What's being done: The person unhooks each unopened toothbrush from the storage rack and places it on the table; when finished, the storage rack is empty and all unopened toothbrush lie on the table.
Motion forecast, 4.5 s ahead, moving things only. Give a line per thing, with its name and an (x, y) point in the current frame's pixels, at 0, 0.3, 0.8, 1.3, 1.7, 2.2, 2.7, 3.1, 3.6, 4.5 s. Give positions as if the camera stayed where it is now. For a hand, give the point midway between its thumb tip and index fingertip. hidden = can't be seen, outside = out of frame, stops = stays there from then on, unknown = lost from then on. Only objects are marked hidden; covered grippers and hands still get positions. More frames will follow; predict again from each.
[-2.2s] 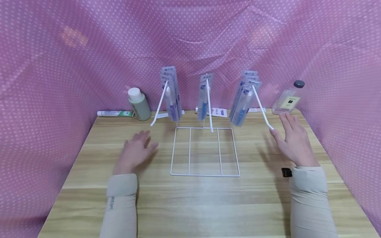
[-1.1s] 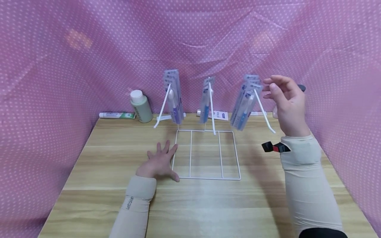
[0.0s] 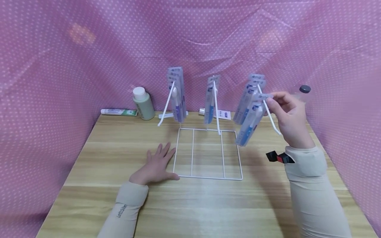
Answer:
packaged blue toothbrush: (251, 122) (258, 132) (266, 151) (269, 153) (276, 165) (277, 162) (267, 164) stops
right hand: (263, 99) (267, 111) (277, 130) (282, 133) (291, 140) (276, 129) (259, 136) (257, 137) (258, 137) (264, 82)

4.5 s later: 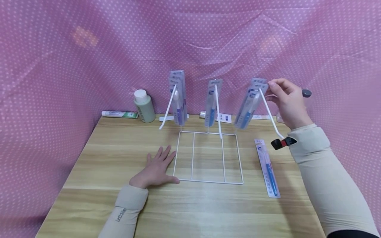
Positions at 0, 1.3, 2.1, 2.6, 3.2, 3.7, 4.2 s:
packaged blue toothbrush: (251, 108) (262, 144) (270, 163) (291, 165) (290, 159) (281, 167) (279, 168)
right hand: (265, 86) (269, 123) (280, 135) (296, 129) (284, 128) (271, 139) (268, 142)

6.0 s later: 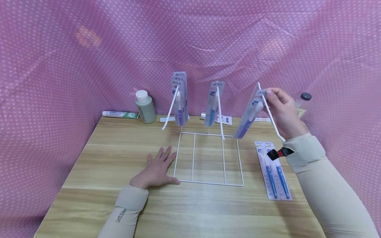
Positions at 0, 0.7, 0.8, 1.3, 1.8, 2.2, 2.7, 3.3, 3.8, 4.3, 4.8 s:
packaged purple toothbrush: (251, 116) (265, 150) (268, 155) (279, 172) (289, 172) (304, 164) (306, 162) (292, 169) (290, 170) (289, 170) (283, 162)
right hand: (262, 93) (272, 123) (273, 126) (282, 137) (293, 135) (305, 125) (296, 128) (282, 142) (278, 144) (280, 145) unknown

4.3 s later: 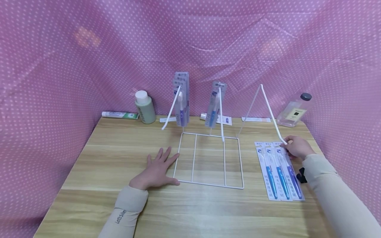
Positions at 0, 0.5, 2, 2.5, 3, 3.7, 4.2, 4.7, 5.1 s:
packaged blue toothbrush: (214, 106) (214, 106) (212, 123) (218, 151) (221, 160) (274, 186) (316, 163) (307, 167) (301, 171)

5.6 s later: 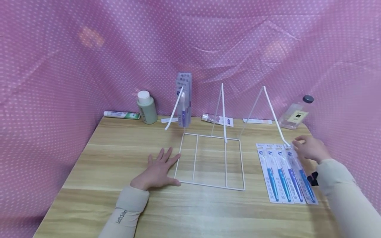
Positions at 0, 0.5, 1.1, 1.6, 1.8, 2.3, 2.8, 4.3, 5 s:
packaged purple toothbrush: (183, 107) (183, 107) (183, 107) (183, 107) (183, 107) (183, 107) (183, 107) (165, 148) (147, 160)
right hand: (287, 138) (248, 147) unknown

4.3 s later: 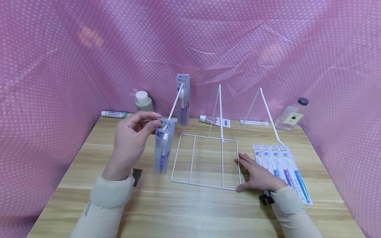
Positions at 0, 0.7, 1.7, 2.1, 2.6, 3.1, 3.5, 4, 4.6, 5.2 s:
packaged purple toothbrush: (164, 147) (146, 157) (147, 162) (149, 162) stops
packaged purple toothbrush: (183, 104) (183, 104) (183, 104) (183, 104) (183, 104) (183, 104) (182, 104) (183, 105) (180, 116) (172, 131)
left hand: (159, 119) (141, 118) (155, 134) (154, 136) (153, 135) (164, 82) (175, 77) (175, 81) (170, 93) (164, 109)

